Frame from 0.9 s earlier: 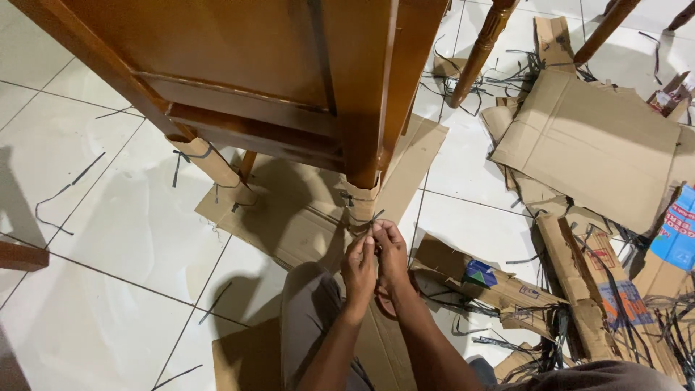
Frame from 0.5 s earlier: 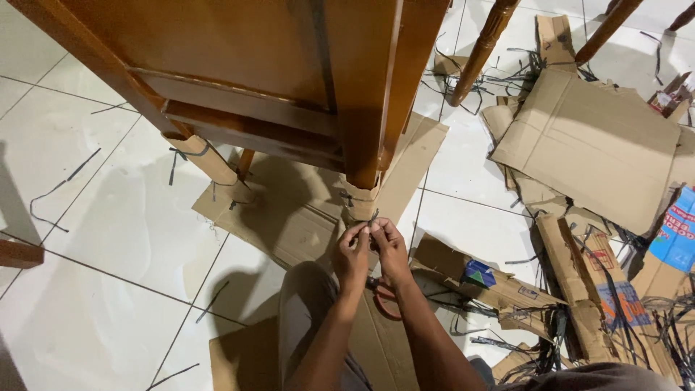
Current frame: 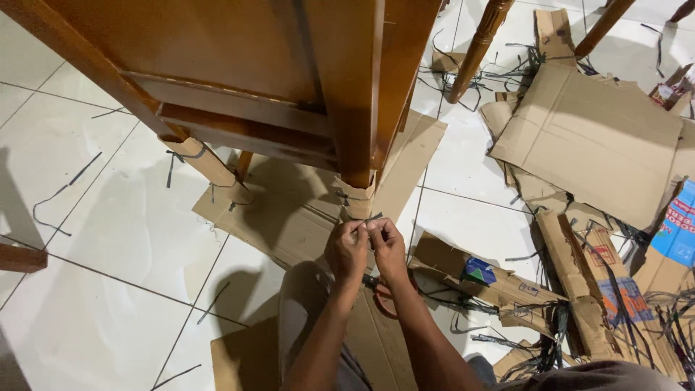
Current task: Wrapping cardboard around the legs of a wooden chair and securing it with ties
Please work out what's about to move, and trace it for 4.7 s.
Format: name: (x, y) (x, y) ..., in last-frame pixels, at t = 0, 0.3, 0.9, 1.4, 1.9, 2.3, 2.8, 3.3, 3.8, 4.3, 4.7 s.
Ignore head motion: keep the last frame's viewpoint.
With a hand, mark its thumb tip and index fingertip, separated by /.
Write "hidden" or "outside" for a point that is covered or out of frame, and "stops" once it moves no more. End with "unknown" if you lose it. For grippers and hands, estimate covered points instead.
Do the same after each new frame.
red-handled scissors: (379, 291) (379, 291) (379, 291) (379, 291) (379, 291) (379, 291) (377, 285) (376, 295) (392, 287) (385, 274) (381, 266)
left hand: (362, 227)/(361, 225) (360, 227)/(359, 225) (366, 224)/(362, 226) (365, 224)/(361, 226) (362, 223)/(359, 225) (372, 236)/(370, 232) (362, 241)/(366, 241) (359, 243)/(364, 240) (355, 243)/(360, 243) stops
right hand: (370, 220)/(367, 228) (374, 223)/(373, 231) (382, 222)/(380, 229) (379, 220)/(377, 229) (381, 221)/(379, 230) (377, 242)/(374, 251) (381, 291)/(385, 278) (372, 304)/(393, 293) (394, 294)/(388, 284) (383, 279)/(382, 272) (381, 274)/(380, 268)

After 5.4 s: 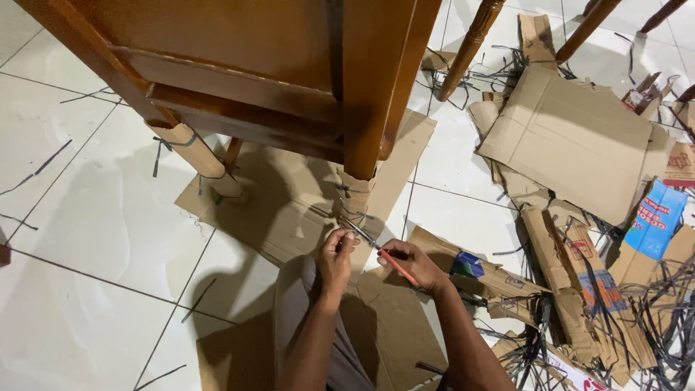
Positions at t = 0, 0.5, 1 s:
red-handled scissors: (382, 252) (385, 281) (390, 302)
left hand: (348, 235)/(350, 232) (363, 253)/(366, 252) (375, 270)/(378, 268)
right hand: (379, 260)/(378, 254) (381, 291)/(384, 283) (396, 292)/(399, 291)

